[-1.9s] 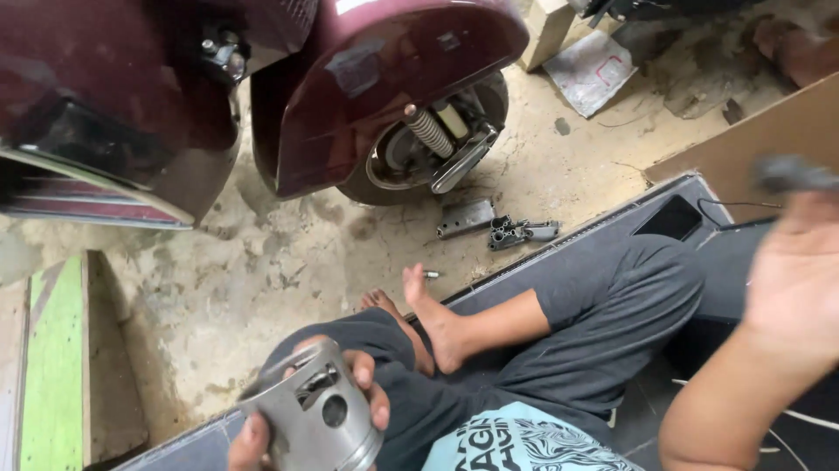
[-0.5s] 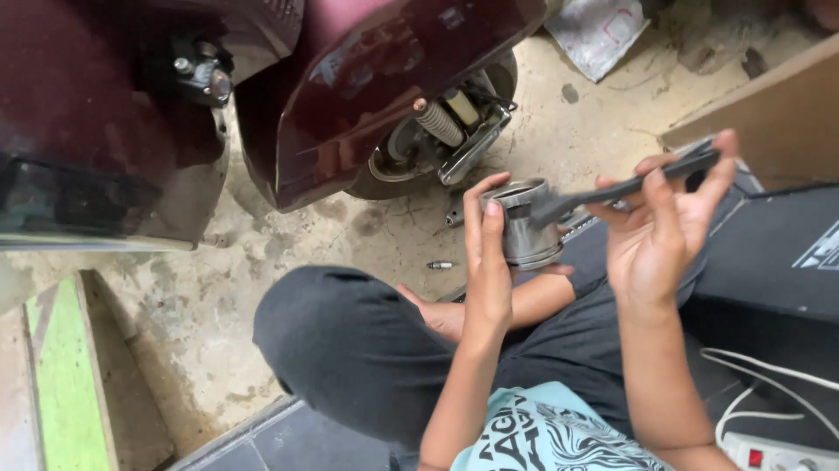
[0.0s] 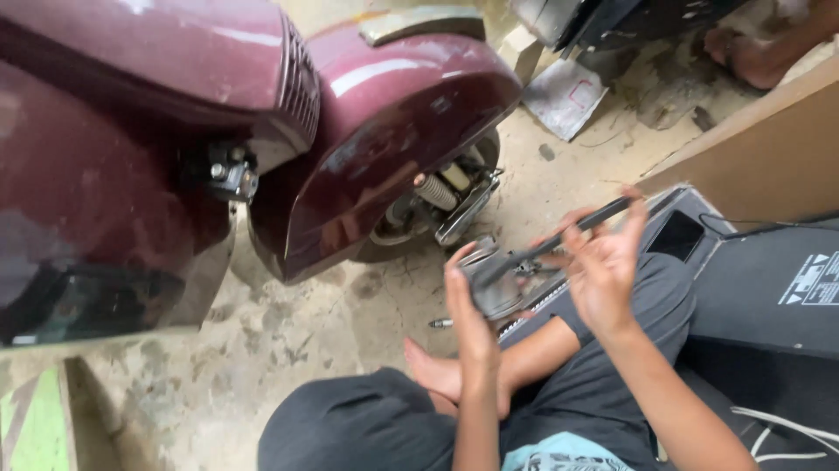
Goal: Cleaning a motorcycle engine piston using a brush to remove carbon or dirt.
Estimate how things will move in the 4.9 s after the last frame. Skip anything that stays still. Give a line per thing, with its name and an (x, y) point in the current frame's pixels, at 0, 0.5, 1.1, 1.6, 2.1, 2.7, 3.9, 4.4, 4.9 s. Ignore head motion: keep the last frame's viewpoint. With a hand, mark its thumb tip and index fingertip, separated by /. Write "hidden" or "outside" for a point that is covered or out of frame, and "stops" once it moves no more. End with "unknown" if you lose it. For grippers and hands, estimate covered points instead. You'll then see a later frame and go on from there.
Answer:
silver metal engine piston: (492, 283) (463, 290) (506, 289) (487, 322) (497, 338) (542, 309) (539, 305) (559, 316) (546, 329)
black long-handled brush: (551, 243) (551, 235) (591, 271) (584, 291) (570, 264) (617, 239) (623, 244) (639, 276) (643, 290)
left hand: (451, 267)/(468, 241) (421, 274)/(450, 241) (468, 267)/(511, 238) (457, 298)/(495, 271) (467, 307)/(484, 290) (507, 287)/(527, 274) (509, 289)/(523, 277) (530, 295)/(541, 257) (500, 316)/(535, 287)
right hand: (575, 229)/(634, 190) (580, 229)/(625, 192) (623, 270)/(688, 230) (602, 284)/(668, 208) (590, 254)/(648, 185) (627, 228)/(682, 157) (649, 215)/(650, 200) (654, 247)/(675, 198) (695, 250)/(669, 230)

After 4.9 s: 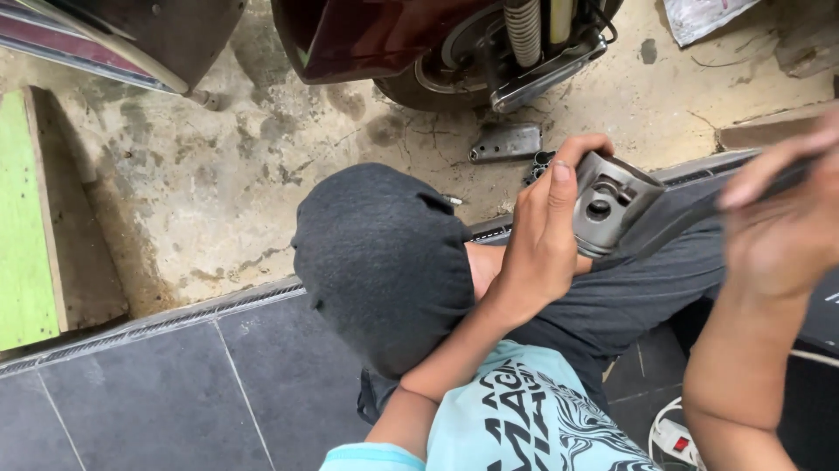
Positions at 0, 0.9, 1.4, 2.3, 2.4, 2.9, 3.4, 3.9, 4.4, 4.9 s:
black long-handled brush: (728, 199) (727, 170) (736, 160) (754, 179) (767, 195) (733, 191) (739, 179) (755, 161) (740, 180) (724, 201)
left hand: (562, 169)/(611, 151) (543, 157)/(608, 148) (546, 158)/(610, 150) (553, 159)/(620, 156) (540, 159)/(620, 156) (547, 160)/(621, 156) (548, 160)/(616, 153) (560, 151)/(614, 145) (584, 167)/(615, 159) (582, 163)/(612, 155)
right hand: outside/(813, 126) outside/(814, 108) outside/(822, 105) outside/(828, 131) outside (772, 189)/outside outside/(801, 127) outside (830, 143)/(800, 130) (798, 199)/(774, 154)

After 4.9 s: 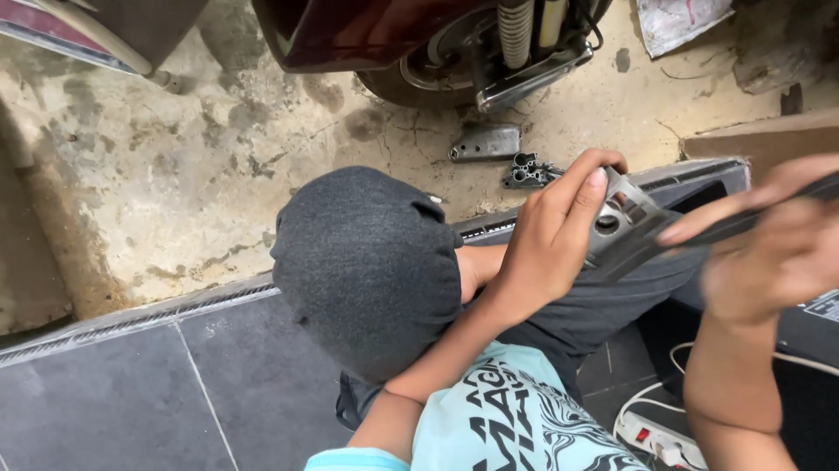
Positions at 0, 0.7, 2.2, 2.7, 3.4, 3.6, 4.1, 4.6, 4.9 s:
silver metal engine piston: (619, 218) (625, 223) (625, 222) (620, 217) (618, 217) (616, 213) (626, 225) (591, 227) (558, 242)
black long-handled brush: (728, 226) (734, 223) (732, 203) (726, 205) (741, 184) (734, 185) (746, 196) (721, 187) (691, 184)
left hand: (598, 177)/(624, 171) (607, 187)/(629, 170) (620, 181)/(632, 173) (614, 178)/(629, 172) (615, 176)/(629, 171) (610, 173)/(621, 170) (623, 186)/(637, 179) (582, 190)/(601, 180) (534, 208)/(562, 199)
right hand: (804, 231)/(776, 184) (824, 219)/(785, 178) (800, 197)/(776, 160) (762, 201)/(777, 160) (837, 156)/(806, 130) (747, 174)/(833, 128) (729, 205)/outside (701, 196)/outside (675, 183)/(837, 107)

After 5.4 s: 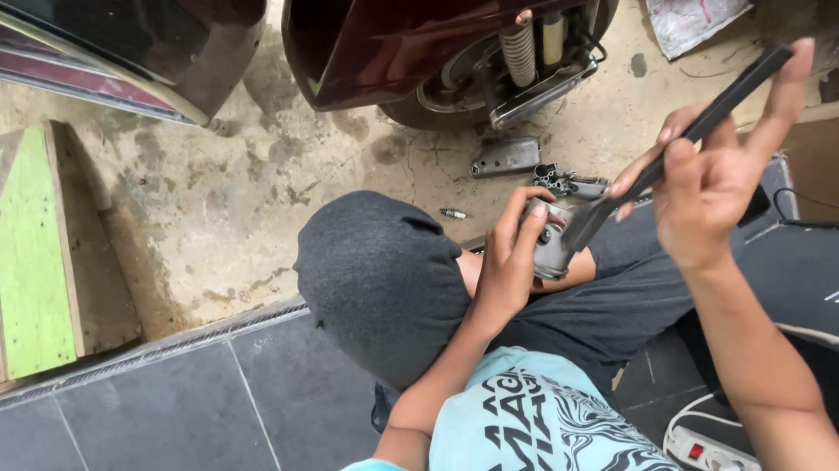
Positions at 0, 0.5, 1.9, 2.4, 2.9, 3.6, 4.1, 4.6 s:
black long-handled brush: (682, 144) (665, 170) (638, 185) (623, 204) (641, 202) (658, 179) (655, 190) (621, 212)
left hand: (538, 212)/(553, 199) (541, 215)/(556, 203) (541, 217)/(555, 205) (540, 218)/(556, 209) (542, 222)/(556, 210) (551, 228)/(558, 215) (549, 221)/(558, 209) (547, 217)/(561, 211)
right hand: (609, 208)/(701, 123) (659, 167)/(775, 86) (630, 179)/(739, 100) (609, 211)/(710, 126) (633, 196)/(744, 126) (660, 160)/(758, 95) (645, 181)/(744, 112) (621, 210)/(701, 136)

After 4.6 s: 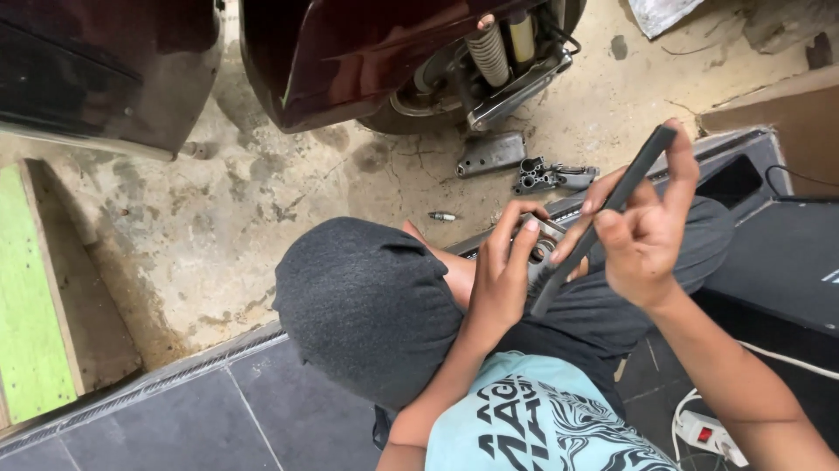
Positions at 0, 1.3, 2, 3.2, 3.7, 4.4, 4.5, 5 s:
black long-handled brush: (607, 216) (616, 204) (639, 165) (587, 206) (620, 180) (599, 192) (639, 162) (629, 165)
right hand: (606, 215)/(683, 132) (614, 201)/(695, 122) (653, 155)/(748, 93) (590, 200)/(656, 119) (618, 175)/(712, 108) (596, 191)/(673, 107) (646, 152)/(742, 81) (630, 157)/(729, 88)

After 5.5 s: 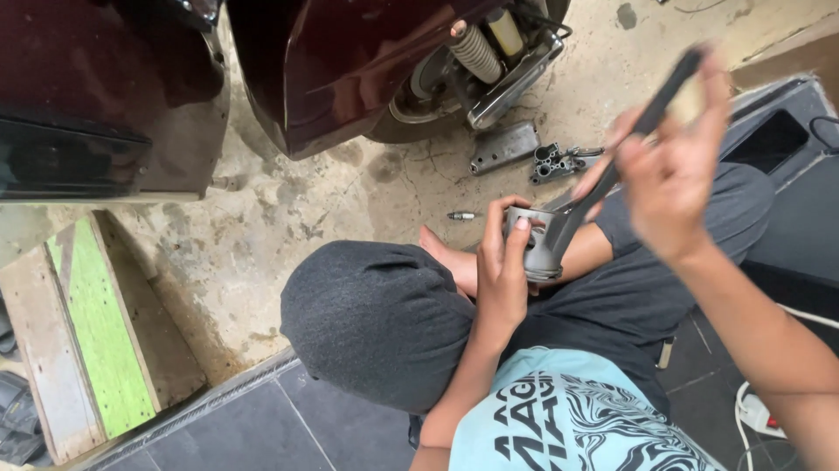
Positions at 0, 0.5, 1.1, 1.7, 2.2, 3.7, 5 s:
silver metal engine piston: (537, 243) (541, 245) (559, 254) (570, 243) (582, 242) (590, 256) (585, 249)
black long-handled brush: (624, 150) (625, 165) (707, 179) (701, 185) (709, 194) (689, 216) (693, 183)
left hand: (521, 225)/(529, 206) (522, 225)/(534, 206) (530, 230)/(554, 207) (576, 249)/(557, 198) (611, 281)/(562, 187) (611, 279)/(600, 199) (602, 291)/(591, 198)
right hand: (624, 140)/(716, 62) (632, 147)/(704, 72) (734, 158)/(791, 130) (723, 165)/(755, 135) (737, 171)/(765, 135) (740, 169)/(728, 152) (744, 126)/(747, 108)

